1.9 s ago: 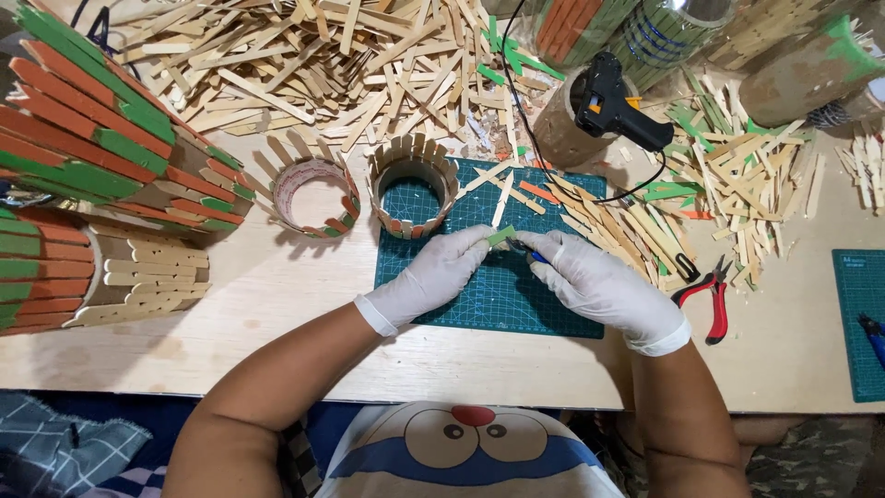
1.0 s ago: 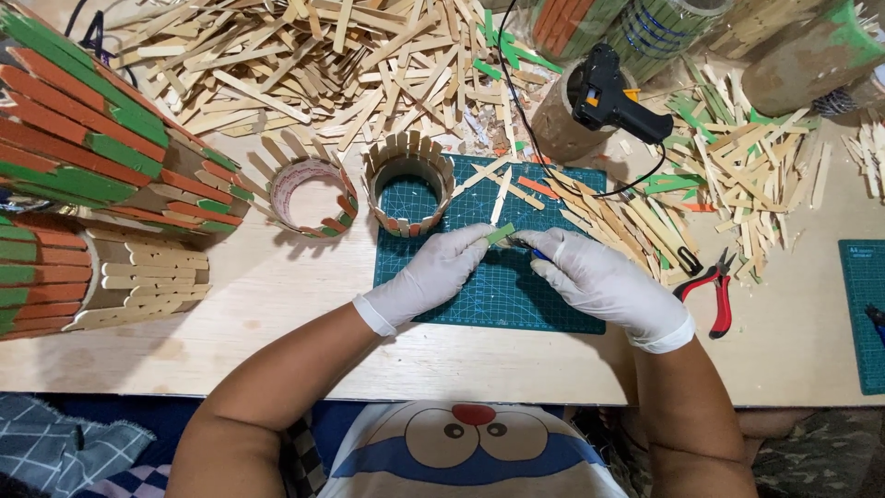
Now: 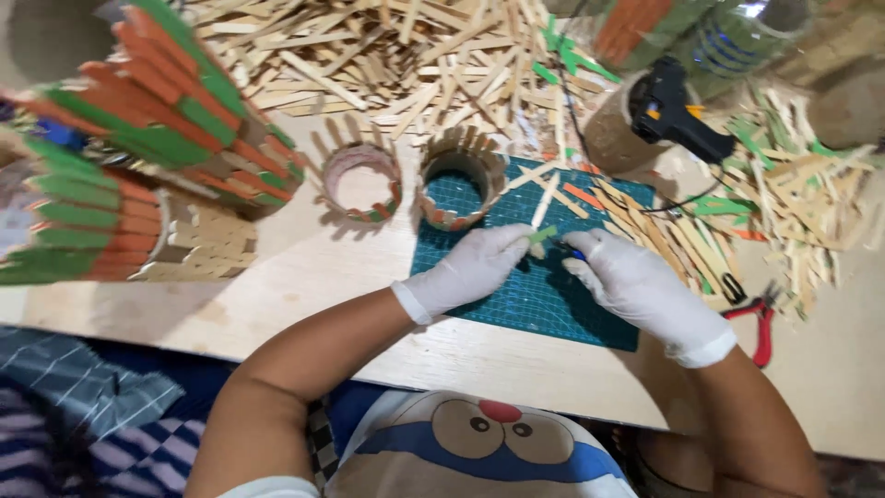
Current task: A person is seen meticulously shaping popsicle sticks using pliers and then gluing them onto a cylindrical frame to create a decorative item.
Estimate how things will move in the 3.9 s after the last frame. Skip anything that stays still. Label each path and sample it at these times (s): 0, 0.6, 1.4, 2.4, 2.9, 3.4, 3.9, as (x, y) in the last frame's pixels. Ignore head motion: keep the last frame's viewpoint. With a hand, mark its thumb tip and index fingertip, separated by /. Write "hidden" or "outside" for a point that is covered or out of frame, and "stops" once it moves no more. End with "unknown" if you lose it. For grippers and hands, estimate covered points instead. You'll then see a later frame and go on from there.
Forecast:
right hand: (562, 268)/(562, 241) (575, 267)/(558, 243) (575, 260)/(563, 243) (567, 263)/(568, 243) (559, 257)/(561, 240) (589, 263)/(572, 235) (569, 258)/(559, 244)

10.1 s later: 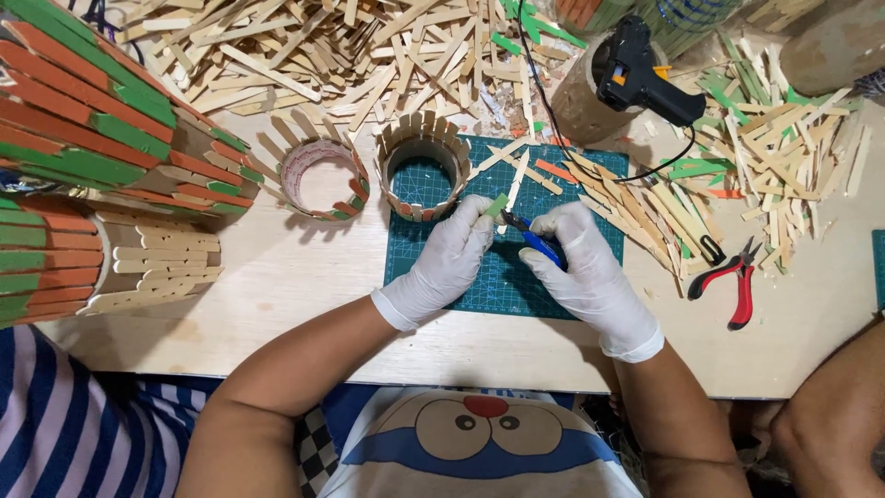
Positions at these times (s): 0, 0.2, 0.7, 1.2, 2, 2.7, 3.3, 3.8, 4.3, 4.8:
left hand: (485, 216)/(499, 223) (483, 217)/(499, 223) (484, 217)/(500, 224) (488, 217)/(503, 226) (486, 217)/(502, 224) (487, 217)/(497, 228) (496, 216)/(501, 238) (494, 215)/(508, 225) (495, 219)/(510, 226) (503, 226)/(515, 226)
right hand: (523, 252)/(533, 235) (526, 251)/(534, 235) (531, 247)/(536, 237) (527, 250)/(536, 236) (534, 238)/(539, 237) (518, 250)/(535, 229) (522, 252)/(522, 217) (523, 257)/(519, 211) (529, 259)/(523, 209) (539, 259)/(530, 208)

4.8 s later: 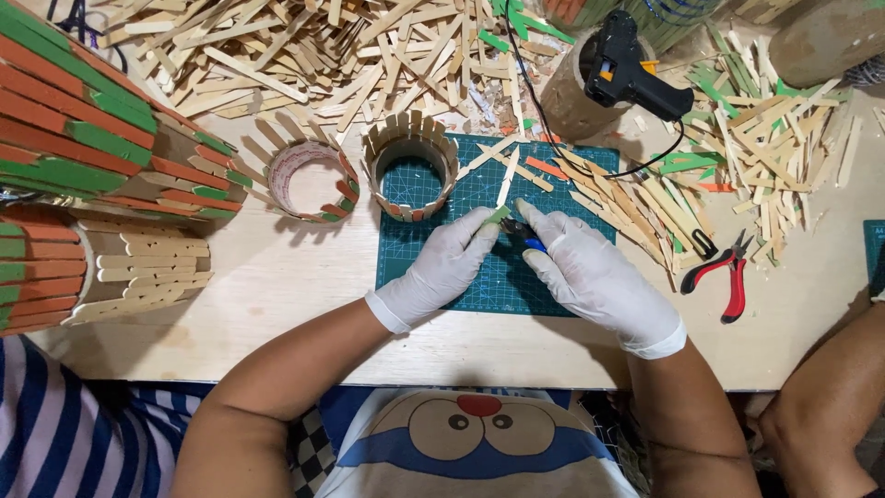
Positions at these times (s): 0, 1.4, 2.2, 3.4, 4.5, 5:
blue-handled cutting pliers: (530, 239) (520, 240) (521, 236) (523, 238) (513, 237) (512, 236)
right hand: (530, 257)/(520, 205) (513, 257)/(509, 214) (516, 247)/(506, 216) (522, 255)/(506, 210) (504, 258)/(495, 205) (504, 251)/(492, 196)

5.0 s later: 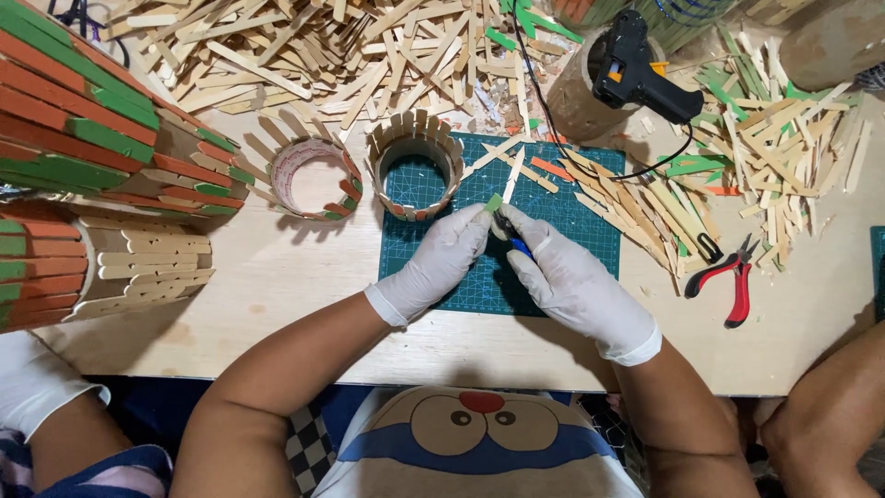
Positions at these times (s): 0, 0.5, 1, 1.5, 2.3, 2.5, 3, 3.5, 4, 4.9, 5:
blue-handled cutting pliers: (517, 239) (523, 245) (534, 276) (533, 275) (533, 272) (526, 262) (519, 254) (515, 234) (516, 231) (538, 243) (547, 239)
left hand: (489, 216)/(503, 223) (495, 219)/(509, 231) (498, 222)/(514, 227) (497, 222)/(513, 229) (500, 221)/(517, 228) (499, 220)/(513, 222) (496, 217)/(506, 240) (487, 220)/(502, 236) (484, 216)/(494, 241) (490, 220)/(505, 234) (489, 218)/(509, 223)
right hand: (509, 254)/(498, 198) (521, 254)/(505, 202) (552, 284)/(502, 226) (532, 261)/(501, 218) (532, 268)/(500, 212) (512, 277)/(500, 210) (508, 271)/(497, 211) (518, 243)/(511, 208) (498, 236)/(509, 227) (506, 257)/(505, 210) (518, 248)/(508, 208)

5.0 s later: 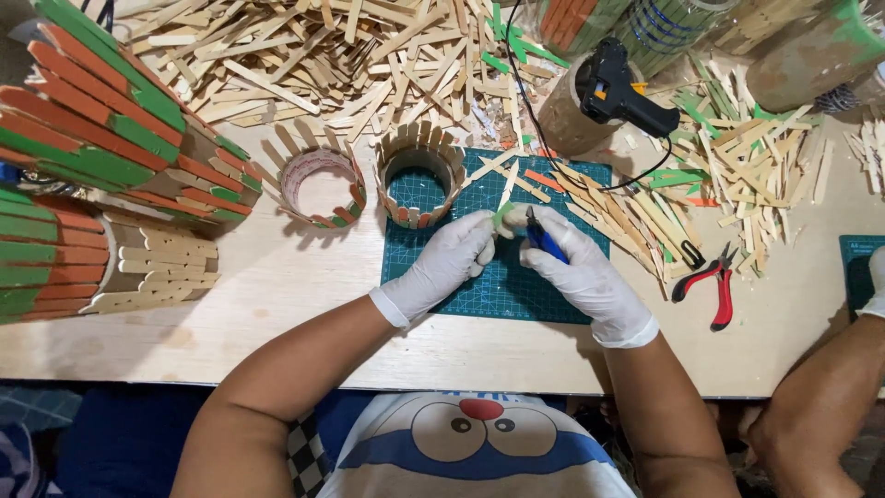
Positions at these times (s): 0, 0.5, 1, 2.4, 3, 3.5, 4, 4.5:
green-painted popsicle stick: (501, 217) (512, 226) (579, 218) (514, 194) (518, 229) (502, 249) (494, 250) (500, 255)
blue-handled cutting pliers: (543, 241) (572, 231) (648, 252) (545, 261) (584, 273) (546, 304) (573, 276) (562, 266)
left hand: (489, 223)/(507, 228) (495, 235)/(506, 246) (511, 251)/(512, 202) (500, 236)/(509, 256) (497, 228)/(512, 233) (485, 217)/(508, 209) (498, 236)/(486, 185) (501, 244)/(523, 248)
right hand: (517, 249)/(507, 212) (546, 233)/(545, 201) (611, 230)/(627, 223) (534, 271)/(512, 232) (568, 295)/(549, 238) (523, 317)/(495, 273) (546, 298)/(524, 253) (539, 279)/(518, 236)

